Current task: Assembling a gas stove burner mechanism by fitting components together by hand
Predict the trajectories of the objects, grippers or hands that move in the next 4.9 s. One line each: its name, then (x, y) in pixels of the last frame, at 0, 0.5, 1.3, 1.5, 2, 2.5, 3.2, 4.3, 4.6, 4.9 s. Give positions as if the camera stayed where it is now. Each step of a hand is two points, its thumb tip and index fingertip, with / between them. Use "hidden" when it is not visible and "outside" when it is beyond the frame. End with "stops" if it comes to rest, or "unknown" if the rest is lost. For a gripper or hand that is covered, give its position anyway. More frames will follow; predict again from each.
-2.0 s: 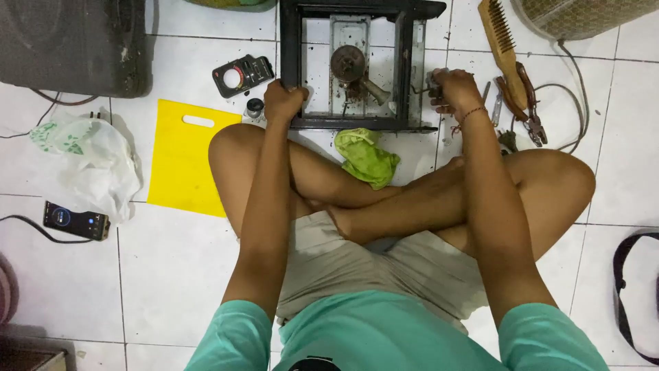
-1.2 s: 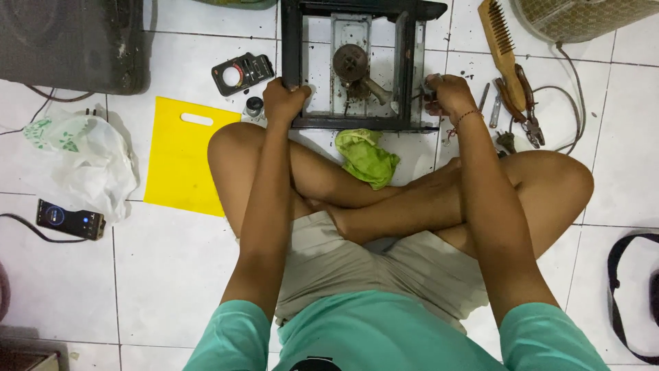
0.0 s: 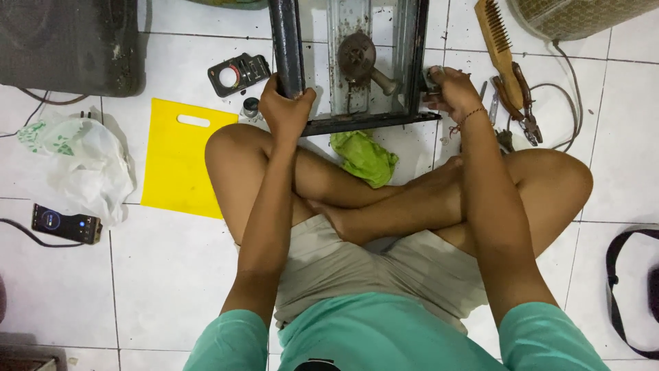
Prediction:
black gas stove frame with burner: (353, 52) (353, 53) (353, 49) (348, 47) (346, 48) (349, 49) (358, 49) (359, 52) (360, 54) (366, 60)
left hand: (309, 92)/(292, 81) (305, 95)/(289, 80) (305, 93)/(283, 67) (303, 91)/(291, 76) (301, 91)/(291, 83) (301, 91)/(290, 78) (313, 87)/(289, 69) (312, 88)/(293, 73) (312, 90)/(291, 70) (312, 93)/(293, 66)
right hand: (433, 70)/(428, 74) (431, 73)/(432, 66) (425, 71)/(424, 69) (420, 79)/(422, 74) (428, 79)/(426, 76) (425, 75)/(422, 73) (427, 80)/(423, 87) (420, 70)/(433, 69) (430, 74)/(433, 76) (433, 80)/(432, 88)

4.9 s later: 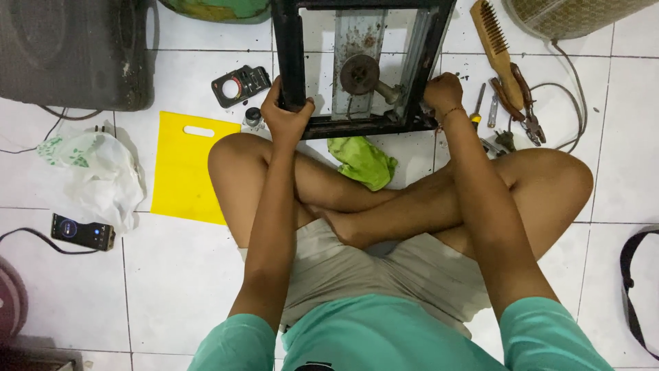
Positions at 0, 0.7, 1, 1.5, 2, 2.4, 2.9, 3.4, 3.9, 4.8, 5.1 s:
black gas stove frame with burner: (359, 66) (358, 67) (355, 63) (354, 62) (347, 61) stops
metal gas valve with thin tube: hidden hidden (425, 101) (423, 94) (418, 93) (419, 93) (419, 95) (418, 95) (418, 96) (417, 90) (417, 89)
left hand: (308, 100)/(289, 75) (307, 102)/(290, 77) (306, 100)/(296, 86) (307, 99)/(292, 85) (301, 98)/(294, 95) (301, 100)/(294, 97) (300, 100)/(294, 98) stops
right hand: (432, 82)/(431, 91) (434, 82)/(436, 87) (428, 79)/(424, 88) (420, 81)/(421, 91) (415, 89)/(423, 85) (426, 80)/(428, 80) (416, 97)/(424, 86) (418, 95)/(423, 86) (416, 94)/(424, 86) (422, 81)/(425, 78) (426, 88)/(426, 79)

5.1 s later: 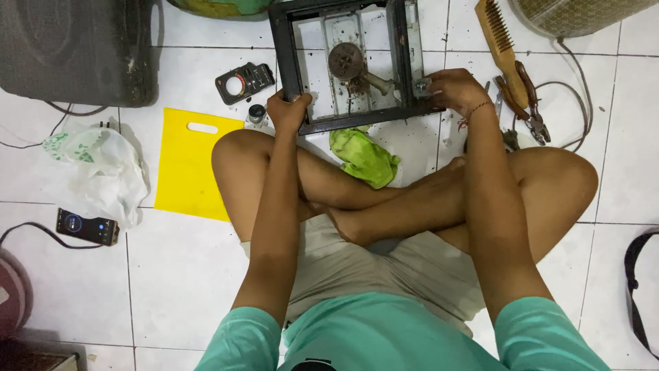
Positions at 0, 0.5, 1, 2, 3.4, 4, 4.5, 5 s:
metal gas valve with thin tube: (421, 88) (427, 90) (424, 95) (424, 97) (426, 85) (432, 78) (435, 77) (441, 73)
left hand: (304, 98)/(299, 100) (306, 98)/(300, 99) (306, 98)/(300, 98) (306, 99)/(300, 96) (308, 101)/(301, 98) (309, 100)/(301, 90) (311, 102)/(301, 87) (312, 103)/(298, 82)
right hand: (431, 87)/(431, 77) (439, 81)/(429, 79) (435, 95)/(423, 81) (419, 98)/(418, 86) (429, 83)/(421, 72) (427, 91)/(429, 71) (428, 89)/(443, 76) (430, 78)/(446, 65)

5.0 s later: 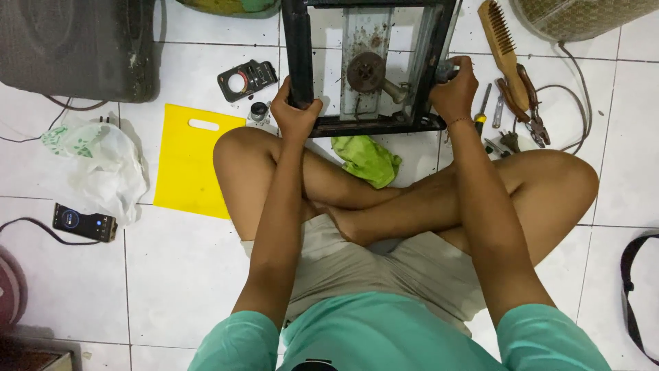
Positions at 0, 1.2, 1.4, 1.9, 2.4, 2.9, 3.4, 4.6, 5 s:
black gas stove frame with burner: (366, 65) (361, 59) (361, 58) (367, 54) (353, 60) (354, 64) (370, 56) (358, 60) (357, 59)
metal gas valve with thin tube: (444, 72) (437, 77) (435, 81) (436, 88) (428, 89) (435, 82) (444, 83) (423, 93) (419, 96)
left hand: (315, 100)/(301, 79) (313, 99)/(292, 76) (315, 101)/(297, 84) (325, 85)/(309, 83) (312, 92)/(302, 93) (314, 98)/(299, 92) (334, 97)/(309, 83) (305, 88)/(299, 87) (307, 88)/(298, 87)
right hand: (433, 77)/(449, 65) (426, 83)/(435, 74) (421, 90)/(427, 82) (419, 106)/(428, 80) (425, 107)/(424, 79) (431, 97)/(433, 73) (442, 96)/(437, 71) (429, 108)/(426, 82) (425, 107)/(427, 88)

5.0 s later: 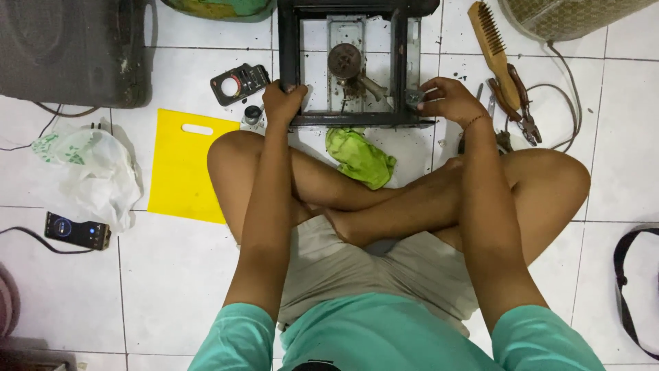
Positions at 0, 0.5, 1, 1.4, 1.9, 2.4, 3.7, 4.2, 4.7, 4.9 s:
metal gas valve with thin tube: (414, 98) (416, 101) (414, 103) (416, 104) (419, 90) (417, 84) (419, 82) hidden hidden hidden
left hand: (302, 91)/(292, 90) (302, 91)/(295, 90) (302, 93)/(294, 91) (301, 92)/(293, 92) (302, 91)/(295, 93) (303, 92)/(295, 94) (386, 141)/(382, 124) (383, 128)/(379, 127) stops
right hand: (419, 109)/(421, 90) (416, 109)/(416, 89) (416, 119)/(412, 90) (413, 116)/(423, 98) (419, 105)/(419, 79) (413, 91)/(420, 77) (424, 99)/(416, 92) (421, 103)/(415, 92) (422, 100)/(416, 84) (424, 102)/(418, 85)

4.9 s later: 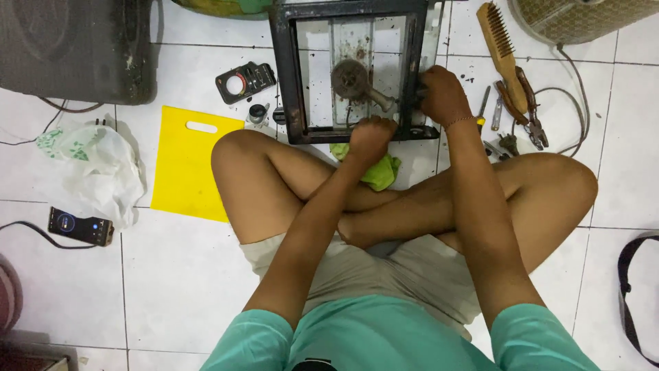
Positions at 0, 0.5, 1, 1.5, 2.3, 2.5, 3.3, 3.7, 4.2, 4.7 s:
black gas stove frame with burner: (353, 72) (351, 76) (343, 63) (341, 60) (353, 59) stops
metal gas valve with thin tube: hidden (424, 91) (434, 80) (439, 90) (430, 81) (419, 83) (389, 88) (401, 95) (401, 96) (389, 76)
left hand: (380, 130)/(385, 129) (383, 131)/(386, 129) (374, 122)/(379, 117) (371, 120)/(377, 116) (415, 112)/(411, 82) (401, 92)/(404, 81) (374, 83)/(386, 92) (393, 94)/(402, 84) (392, 94)/(399, 80) (380, 74)/(382, 74)
right hand: (427, 102)/(421, 85) (428, 108)/(425, 88) (433, 92)/(427, 72) (433, 76)/(444, 86) (423, 72)/(429, 77) (437, 79)/(424, 71) (428, 73)/(422, 70) (436, 59)/(427, 70) (439, 59)/(426, 67) (435, 79)/(424, 75)

